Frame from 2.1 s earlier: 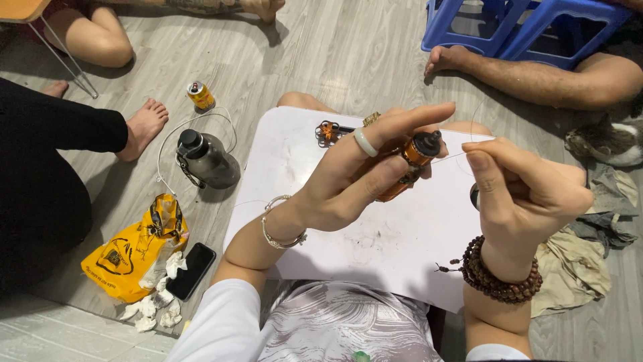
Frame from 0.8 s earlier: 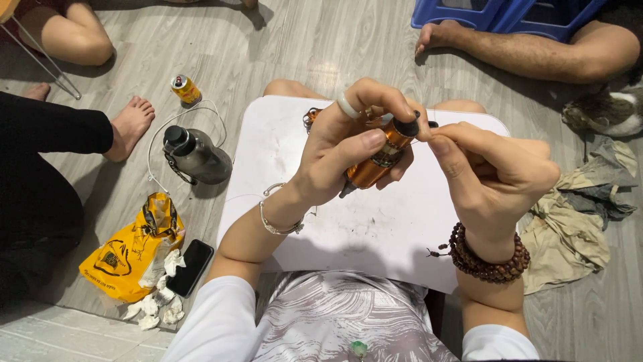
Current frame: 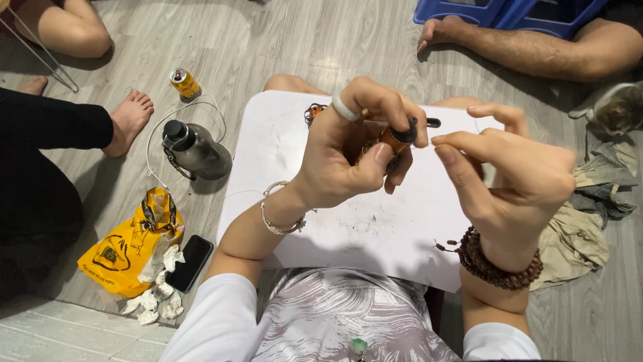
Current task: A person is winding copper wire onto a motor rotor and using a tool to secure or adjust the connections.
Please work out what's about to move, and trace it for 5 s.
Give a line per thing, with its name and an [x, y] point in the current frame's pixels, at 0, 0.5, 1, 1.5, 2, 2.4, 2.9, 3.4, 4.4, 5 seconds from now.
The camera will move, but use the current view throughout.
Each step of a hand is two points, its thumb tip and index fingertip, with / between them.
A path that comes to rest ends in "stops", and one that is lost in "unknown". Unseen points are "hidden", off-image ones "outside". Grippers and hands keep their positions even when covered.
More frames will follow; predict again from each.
copper-wound motor rotor: [387, 147] [390, 138] [395, 138] [395, 132] [397, 130] [400, 135] [401, 138] [397, 156] [419, 174] [423, 177]
left hand: [392, 153]/[394, 122] [394, 148]/[397, 115] [398, 147]/[392, 107] [398, 140]/[390, 101] [395, 133]/[399, 88] [401, 138]/[422, 95] [399, 143]/[424, 77] [390, 147]/[409, 99] [371, 177]/[390, 140] [381, 180]/[393, 146]
right hand: [434, 148]/[440, 144] [420, 155]/[423, 152] [401, 171]/[402, 159] [390, 173]/[395, 155] [390, 165]/[397, 145] [397, 166]/[410, 149] [393, 166]/[410, 145] [365, 156]/[398, 151] [383, 185]/[385, 180] [385, 184]/[389, 181]

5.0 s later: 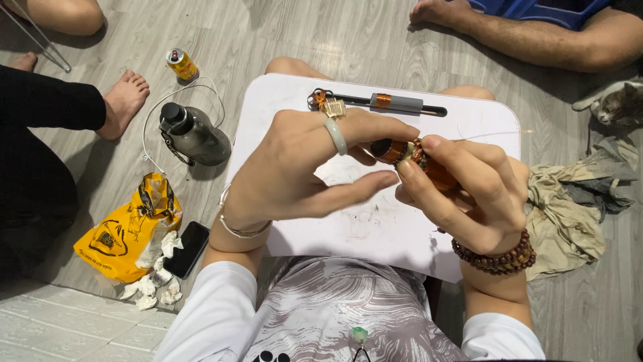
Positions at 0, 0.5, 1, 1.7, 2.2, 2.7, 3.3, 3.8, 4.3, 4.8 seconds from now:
copper-wound motor rotor: [432, 169] [428, 126] [429, 84] [406, 53] [389, 34] [449, 66] [488, 85] [480, 90] [472, 87] [452, 83]
left hand: [389, 170]/[405, 136] [389, 135]/[391, 106] [380, 102]/[379, 72] [364, 72]/[359, 36] [354, 58]/[352, 31] [391, 89]/[385, 50] [420, 118]/[420, 98] [417, 120]/[416, 101] [421, 128]/[409, 118] [416, 122]/[404, 117]
right hand: [391, 176]/[395, 172] [455, 139]/[464, 139] [500, 113]/[502, 115] [505, 127]/[501, 123] [562, 70]/[555, 69] [423, 118]/[426, 71] [410, 114]/[509, 46] [414, 120]/[481, 45] [412, 135]/[480, 39] [404, 133]/[433, 70]

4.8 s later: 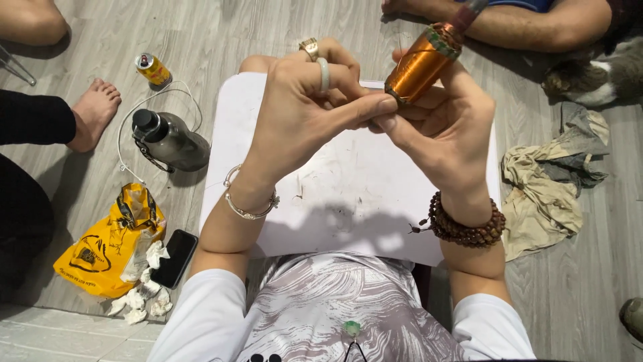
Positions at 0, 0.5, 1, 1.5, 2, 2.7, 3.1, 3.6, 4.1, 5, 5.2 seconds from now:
copper-wound motor rotor: [422, 66] [374, 87] [385, 72] [392, 61] [385, 60] [392, 50] [435, 33] [398, 45] [392, 48] [441, 37] [451, 41]
left hand: [388, 108]/[377, 104] [349, 58]/[359, 29] [268, 115]/[300, 94] [253, 130]/[295, 100] [277, 115]/[310, 91] [124, 66]/[134, 43] [337, 72]/[335, 26] [262, 57]/[268, 34] [292, 74]/[305, 56] [358, 141]/[372, 138] [384, 119]/[395, 107]
right hand: [379, 121]/[402, 55] [354, 135]/[360, 86] [358, 118]/[368, 75] [366, 105]/[374, 67] [361, 99]/[367, 62] [369, 89]/[373, 52] [404, 69]/[412, 33] [374, 83]/[379, 46] [372, 82]/[374, 50] [400, 80]/[418, 31] [406, 86]/[428, 35]

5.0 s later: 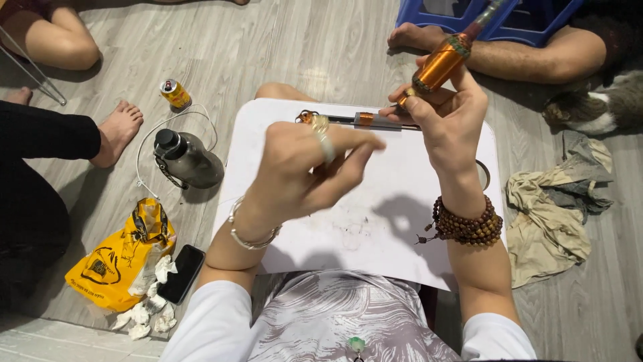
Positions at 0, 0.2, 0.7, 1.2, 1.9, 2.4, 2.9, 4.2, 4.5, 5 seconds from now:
copper-wound motor rotor: [442, 64] [451, 68] [446, 103] [441, 115] [440, 115] [433, 113] [445, 108] stops
left hand: [366, 155]/[379, 152] [390, 135]/[401, 125] [394, 138]/[401, 122] [394, 149]/[401, 127] [397, 143]/[398, 125] [391, 141]/[392, 123] [398, 139]/[404, 115] [397, 148]/[394, 128] [403, 151]/[398, 136] [401, 154]/[405, 137]
right hand: [405, 102]/[421, 59] [411, 107]/[430, 62] [401, 143]/[428, 90] [398, 153]/[424, 100] [396, 153]/[426, 95] [389, 148]/[420, 94] [400, 145]/[429, 92] [393, 155]/[421, 96] [395, 158]/[421, 96] [401, 154]/[424, 97]

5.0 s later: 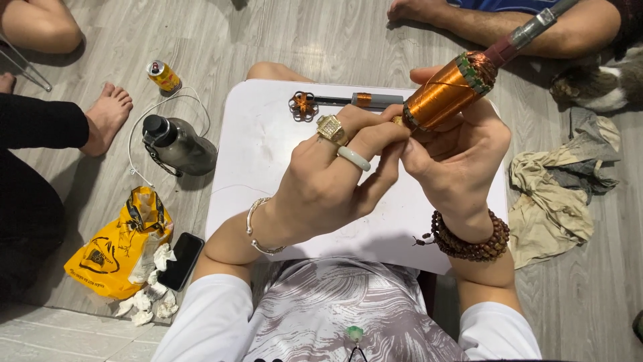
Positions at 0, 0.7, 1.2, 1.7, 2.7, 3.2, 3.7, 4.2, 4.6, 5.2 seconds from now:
copper-wound motor rotor: [446, 93] [446, 94] [446, 93] [447, 95] [435, 108] [434, 108] [431, 104] [431, 108] [438, 105] [444, 101]
left hand: [397, 144]/[400, 125] [402, 146]/[404, 128] [393, 148]/[402, 124] [393, 138]/[394, 122] [382, 141]/[383, 122] [386, 141]/[384, 129] [387, 139]/[384, 122] [385, 146]/[385, 123] [391, 138]/[387, 124] [393, 138]/[386, 127]
right hand: [397, 142]/[423, 77] [394, 148]/[423, 76] [393, 139]/[422, 77] [391, 144]/[424, 75] [387, 149]/[425, 79] [384, 149]/[425, 79] [384, 148]/[419, 81] [383, 150]/[419, 80] [382, 144]/[424, 79] [391, 141]/[430, 75]

